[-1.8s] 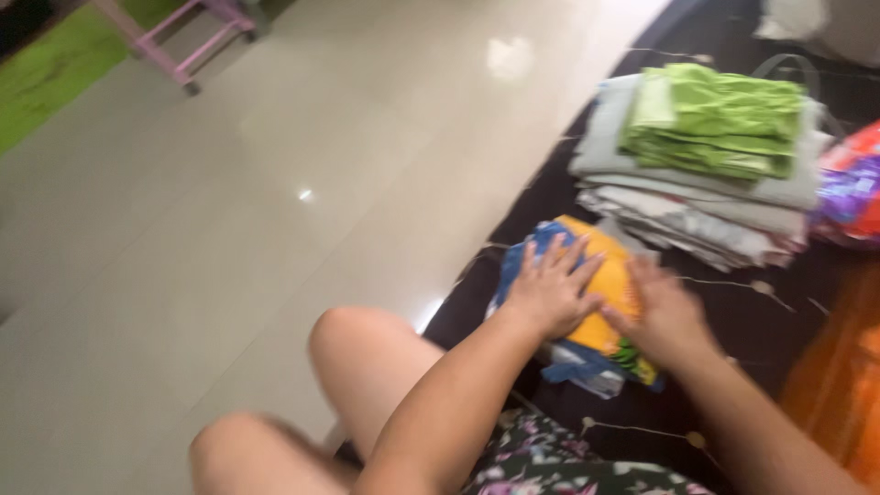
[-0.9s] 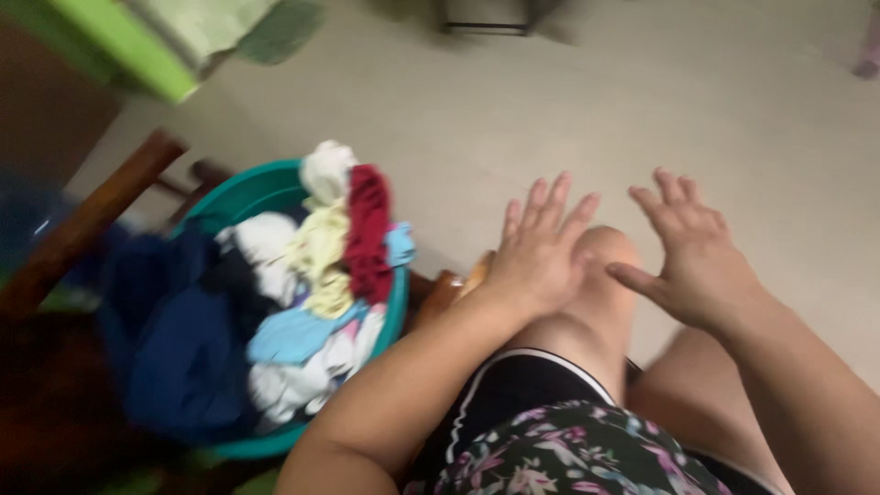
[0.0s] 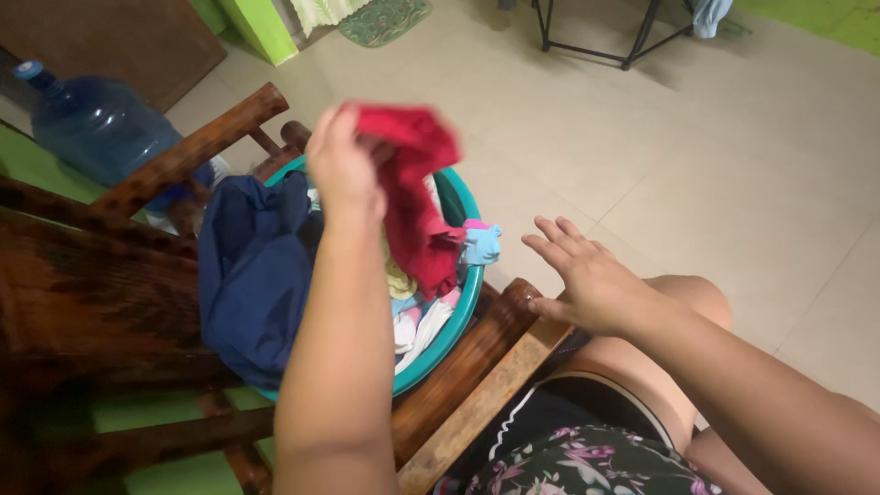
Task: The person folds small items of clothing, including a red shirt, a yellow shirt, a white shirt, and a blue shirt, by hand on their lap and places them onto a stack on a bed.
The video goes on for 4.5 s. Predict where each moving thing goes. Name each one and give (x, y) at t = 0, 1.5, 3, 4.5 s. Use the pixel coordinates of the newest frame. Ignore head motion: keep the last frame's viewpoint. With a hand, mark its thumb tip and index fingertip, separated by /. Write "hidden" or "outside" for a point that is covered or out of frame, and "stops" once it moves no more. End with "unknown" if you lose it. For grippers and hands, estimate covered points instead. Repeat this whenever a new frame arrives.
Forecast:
red shirt: (415, 193) outside (798, 385) outside
left hand: (348, 112)/(360, 106) outside (655, 390)/(681, 384) (735, 167)/(737, 150)
right hand: (534, 306)/(525, 235) outside outside outside

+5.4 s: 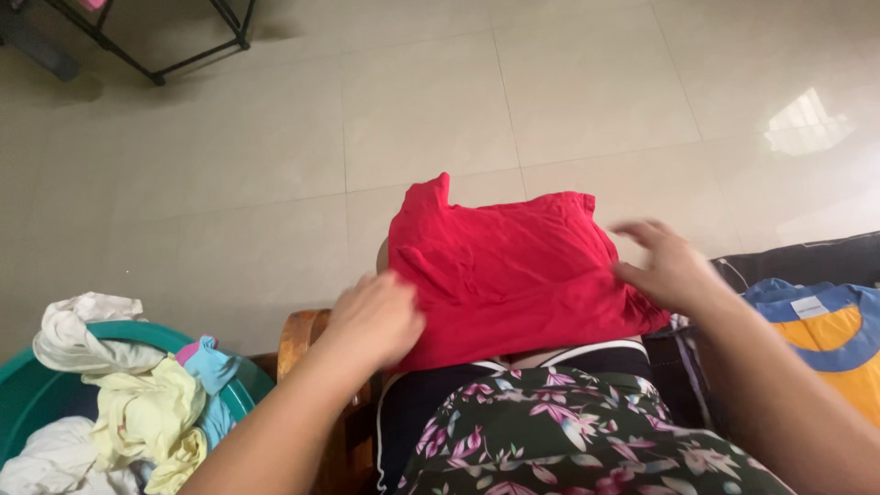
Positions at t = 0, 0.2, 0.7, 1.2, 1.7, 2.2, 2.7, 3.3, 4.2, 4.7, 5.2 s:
red shirt: (509, 279) (517, 282) (523, 274) (524, 272) (519, 279) (496, 278) (500, 281) (493, 281) (487, 309) (491, 318) (488, 327)
left hand: (414, 315)/(401, 313) (448, 277)/(444, 272) (435, 288)/(428, 278) (457, 290)/(403, 256) (401, 283)/(392, 272) (367, 361)/(375, 338) (432, 321)/(387, 294) (385, 203)/(382, 223) (363, 288)/(333, 268) (369, 316)/(342, 299) (359, 303)/(336, 276)
right hand: (606, 269)/(614, 230) (492, 269)/(487, 237) (473, 257)/(478, 250) (476, 263)/(480, 252) (473, 279)/(463, 252) (493, 352)/(459, 323) (474, 392)/(466, 309) (531, 209)/(568, 189) (616, 270)/(611, 260) (633, 295)/(613, 283) (439, 285)/(433, 250)

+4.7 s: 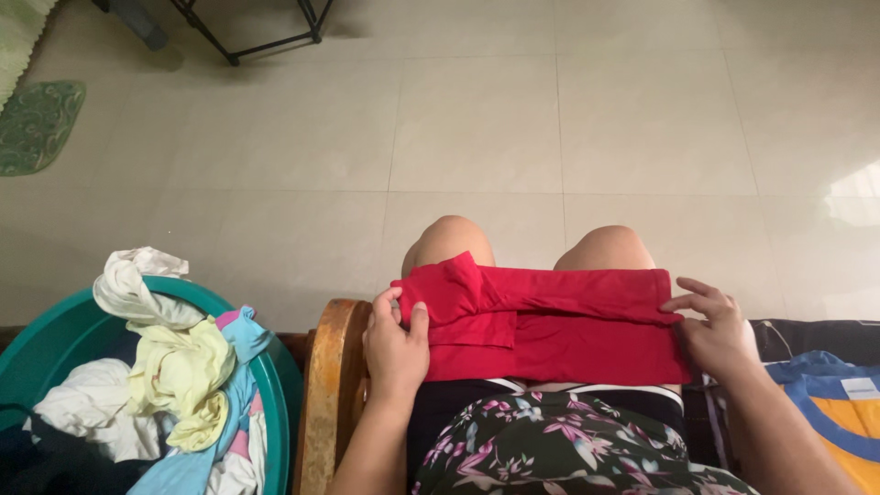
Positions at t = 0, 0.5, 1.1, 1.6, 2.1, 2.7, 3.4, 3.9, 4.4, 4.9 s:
red shirt: (539, 323) (535, 331) (531, 324) (530, 320) (523, 321) (556, 318) (539, 329) (567, 330) (577, 319) (579, 314)
left hand: (421, 305)/(397, 286) (412, 292)/(393, 263) (426, 270)/(404, 244) (416, 265)/(413, 261) (407, 280)/(388, 269) (472, 305)/(468, 276) (465, 296)/(420, 267) (465, 273)/(446, 263) (484, 265)/(464, 250) (473, 263)/(451, 251)
right hand: (687, 319)/(666, 305) (490, 285)/(486, 251) (507, 277)/(507, 248) (513, 265)/(510, 247) (499, 282)/(502, 264) (469, 356)/(478, 288) (610, 304)/(656, 276) (671, 307)/(670, 303) (694, 307)/(671, 334) (701, 298)/(678, 297)

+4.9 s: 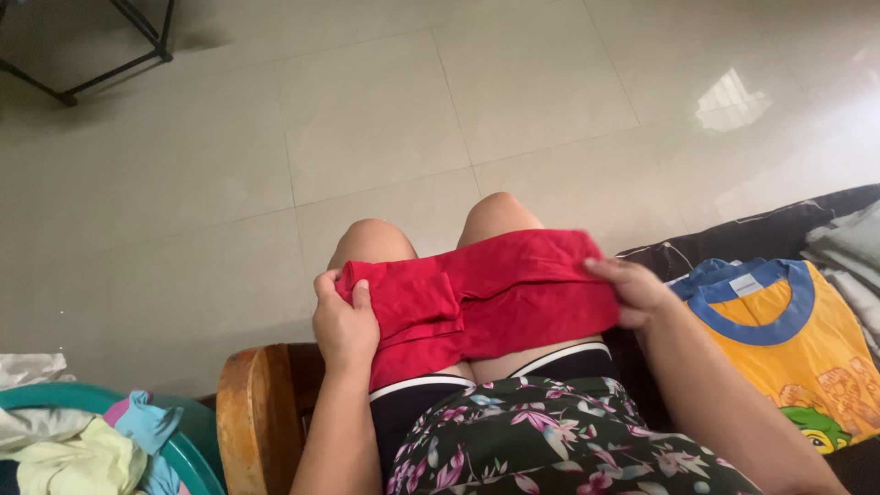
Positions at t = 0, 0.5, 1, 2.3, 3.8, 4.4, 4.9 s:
red shirt: (481, 302) (611, 255) (617, 256) (527, 274) (764, 292) (834, 374) (812, 380)
left hand: (362, 280)/(337, 272) (468, 240)/(447, 228) (570, 329)/(562, 279) (499, 290)/(492, 237) (756, 178)/(826, 223) (798, 329)/(824, 319) (773, 334)/(780, 288)
right hand: (587, 258)/(571, 260) (751, 208)/(733, 189) (697, 196)/(687, 179) (564, 278)/(568, 247) (837, 354)/(812, 312) outside (864, 427)/outside

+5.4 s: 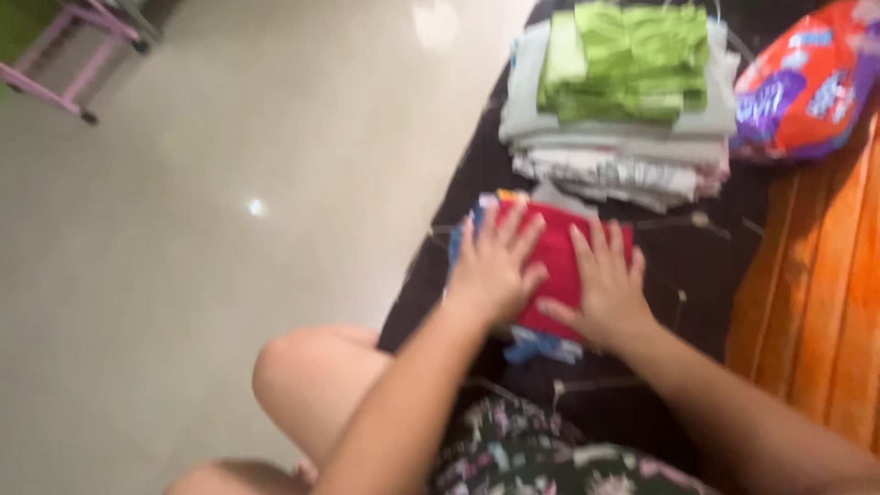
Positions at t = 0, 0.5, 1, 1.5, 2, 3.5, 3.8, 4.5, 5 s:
red shirt: (557, 261) (503, 259) stops
pale yellow shirt with pink print: hidden hidden outside outside outside hidden outside (257, 436) (258, 456)
left hand: (543, 267)/(537, 215) (541, 277)/(525, 221) (360, 357)/(296, 304) outside outside unknown
right hand: (542, 309)/(577, 228) (544, 303)/(566, 224) (378, 382)/(327, 292) outside outside unknown

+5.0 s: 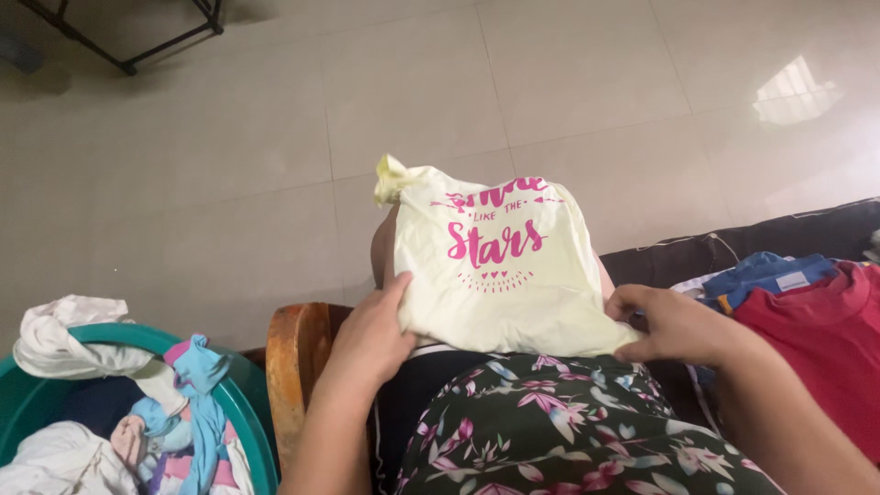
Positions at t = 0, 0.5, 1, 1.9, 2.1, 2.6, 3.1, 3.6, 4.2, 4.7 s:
pale yellow shirt with pink print: (498, 261) (506, 212) (511, 137) (508, 133) (493, 137) (493, 125) (498, 104) (499, 122) (477, 112) (365, 36)
left hand: (419, 338)/(407, 276) (391, 191)/(390, 173) (377, 107)/(376, 93) (391, 127)/(379, 111) (385, 119)/(380, 106) (389, 163)/(393, 96) (379, 134)/(366, 66) (359, 122)/(357, 111) (310, 107)/(315, 100) outside
right hand: (617, 356)/(611, 318) (642, 196)/(638, 169) (674, 79)/(669, 56) (667, 54)/(679, 46) (665, 60)/(669, 44) (632, 83)/(658, 67) (681, 44)/(659, 38) (671, 44)/(663, 48) (655, 45)/(655, 19) (532, 157)/(541, 138)

